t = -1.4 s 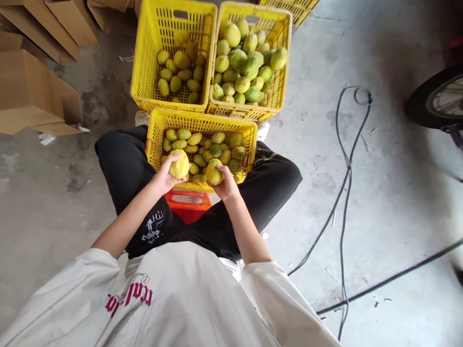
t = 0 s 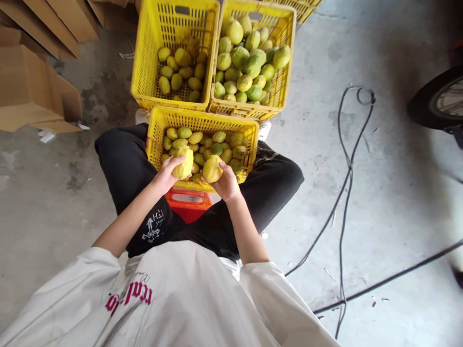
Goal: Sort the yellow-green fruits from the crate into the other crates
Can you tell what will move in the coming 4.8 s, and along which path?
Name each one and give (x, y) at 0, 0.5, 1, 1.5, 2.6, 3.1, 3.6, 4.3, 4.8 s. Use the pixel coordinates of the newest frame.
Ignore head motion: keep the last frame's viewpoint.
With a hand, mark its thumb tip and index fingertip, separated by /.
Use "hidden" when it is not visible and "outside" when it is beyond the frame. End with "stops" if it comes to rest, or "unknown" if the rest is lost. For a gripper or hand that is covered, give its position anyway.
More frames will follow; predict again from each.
left hand: (184, 155)/(186, 151) (175, 152)/(178, 149) (184, 154)/(179, 153) (177, 147)/(178, 151) (185, 153)/(190, 150) (186, 160)/(188, 152) (184, 155)/(192, 154) (183, 151)/(195, 154) (190, 158)/(191, 153)
right hand: (215, 162)/(214, 159) (215, 164)/(213, 162) (225, 162)/(216, 158) (219, 164)/(218, 157) (223, 163)/(211, 160) (215, 167)/(214, 159) (218, 165)/(216, 160) (212, 163)/(208, 159) (218, 163)/(214, 157)

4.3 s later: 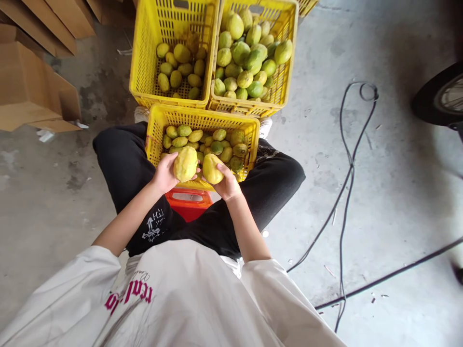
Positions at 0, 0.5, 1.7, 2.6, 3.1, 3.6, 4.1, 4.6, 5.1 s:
yellow oval fruit: (186, 164) (186, 164) hidden (158, 81) (158, 92) stops
yellow-green tapered fruit: (213, 169) (212, 167) (254, 137) (270, 94) stops
left hand: (182, 150)/(194, 152) (189, 157)/(191, 152) unknown
right hand: (212, 162)/(208, 158) (218, 162)/(214, 156) (239, 142)/(246, 129) (236, 160)/(226, 164) (236, 164)/(231, 162) (222, 156)/(216, 154) (187, 163)/(187, 160) (226, 153)/(232, 147) (190, 175)/(187, 175)

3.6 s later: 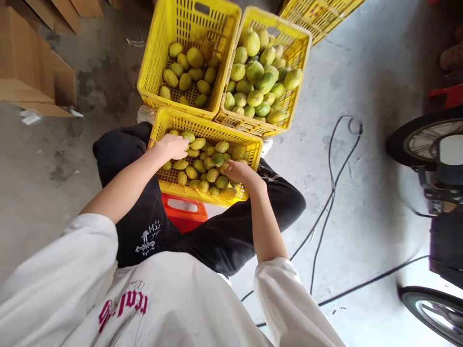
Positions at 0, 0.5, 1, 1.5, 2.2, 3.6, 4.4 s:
yellow fruit with green streaks: hidden hidden hidden hidden hidden (224, 151) (226, 142)
left hand: (185, 152)/(184, 144) (176, 140)/(172, 132) (171, 145)/(173, 140) (180, 148)/(173, 139) (178, 147)/(173, 139) (204, 114)/(212, 123) (222, 124)/(215, 126)
right hand: (222, 168)/(217, 164) (185, 168)/(185, 164) (226, 164)/(232, 158) (187, 181)/(184, 180) (223, 173)/(225, 165) (222, 137)/(217, 140) (239, 126)/(227, 130)

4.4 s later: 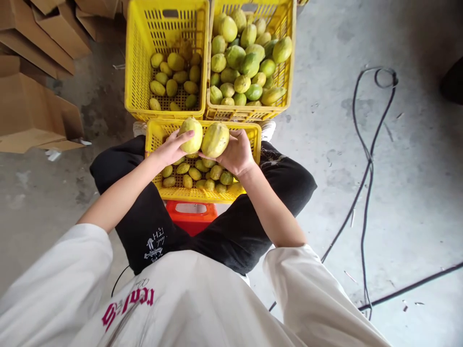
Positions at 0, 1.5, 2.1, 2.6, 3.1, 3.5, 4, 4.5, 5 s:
left hand: (202, 125)/(201, 127) (191, 128)/(194, 121) (203, 134)/(199, 127) (200, 131)/(197, 124) (200, 135)/(196, 120) (196, 126)/(197, 115) (199, 134)/(199, 125) (196, 128)/(196, 123) (189, 124)/(193, 123)
right hand: (224, 121)/(213, 128) (224, 123)/(215, 123) (211, 122)/(208, 124) (222, 113)/(210, 120) (217, 125)/(210, 128) (221, 121)/(219, 123) (217, 124)/(216, 125) (218, 125)/(213, 126) (210, 124)/(210, 127)

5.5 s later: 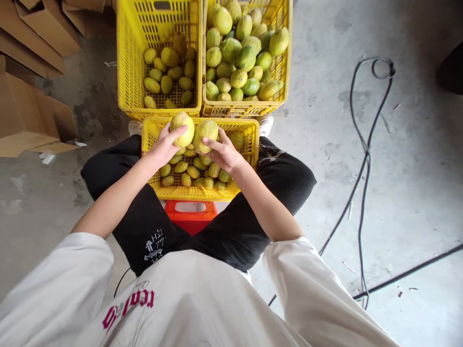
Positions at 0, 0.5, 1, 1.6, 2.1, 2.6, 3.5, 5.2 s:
plump yellow fruit: (182, 130) (188, 134) (183, 133) (188, 139) (184, 133) (185, 134) (185, 134) (183, 130)
left hand: (189, 122)/(188, 115) (200, 135)/(192, 122) (184, 128)/(185, 123) (201, 135)/(192, 126) (180, 125)/(185, 119) (193, 127)/(183, 122) (194, 133)/(185, 124) (190, 119)/(184, 115)
right hand: (198, 136)/(206, 127) (212, 112)/(202, 129) (211, 124)/(209, 124) (204, 124)/(209, 129) (203, 127)/(202, 120) (211, 118)/(206, 123) (207, 127)/(207, 131) (208, 118)/(206, 127)

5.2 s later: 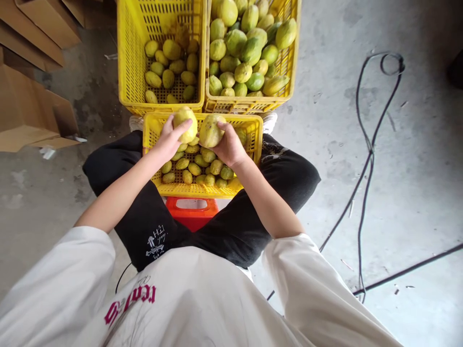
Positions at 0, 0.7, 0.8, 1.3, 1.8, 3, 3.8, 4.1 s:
plump yellow fruit: (185, 125) (187, 126) (186, 124) (190, 130) (190, 131) (189, 133) (189, 128) (195, 131)
left hand: (193, 114)/(187, 110) (188, 117)/(186, 107) (188, 117)/(186, 107) (185, 123)/(193, 113) (196, 121)/(187, 115) (192, 117)/(191, 119) (184, 115)/(190, 111) (195, 124)/(191, 114)
right hand: (212, 113)/(209, 122) (212, 117)/(210, 123) (213, 111)/(209, 120) (225, 110)/(210, 124) (217, 116)/(217, 119) (205, 124)/(207, 119) (208, 123)/(208, 121) (209, 124)/(215, 121)

